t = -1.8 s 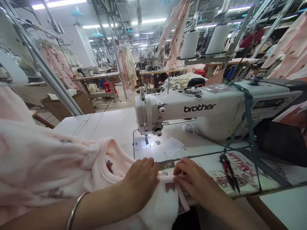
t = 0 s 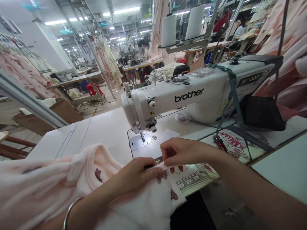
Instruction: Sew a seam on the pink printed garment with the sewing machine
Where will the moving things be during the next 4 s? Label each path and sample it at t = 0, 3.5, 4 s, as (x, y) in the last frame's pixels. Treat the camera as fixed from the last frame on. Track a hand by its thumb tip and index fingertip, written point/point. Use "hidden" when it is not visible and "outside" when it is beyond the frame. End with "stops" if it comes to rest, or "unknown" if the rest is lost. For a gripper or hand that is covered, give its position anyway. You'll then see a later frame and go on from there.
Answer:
pink printed fleece garment: (79, 182) (78, 173) (78, 170)
left hand: (163, 168)/(162, 178) (141, 138)/(139, 139) (139, 138)/(139, 138)

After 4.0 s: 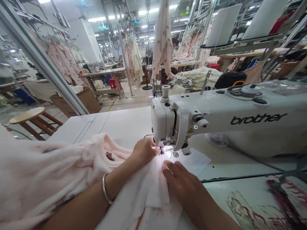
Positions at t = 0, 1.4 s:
pink printed fleece garment: (89, 169) (92, 159)
left hand: (157, 149)/(155, 148) (153, 141)/(152, 142)
right hand: (174, 176)/(163, 174) (165, 174)/(157, 161)

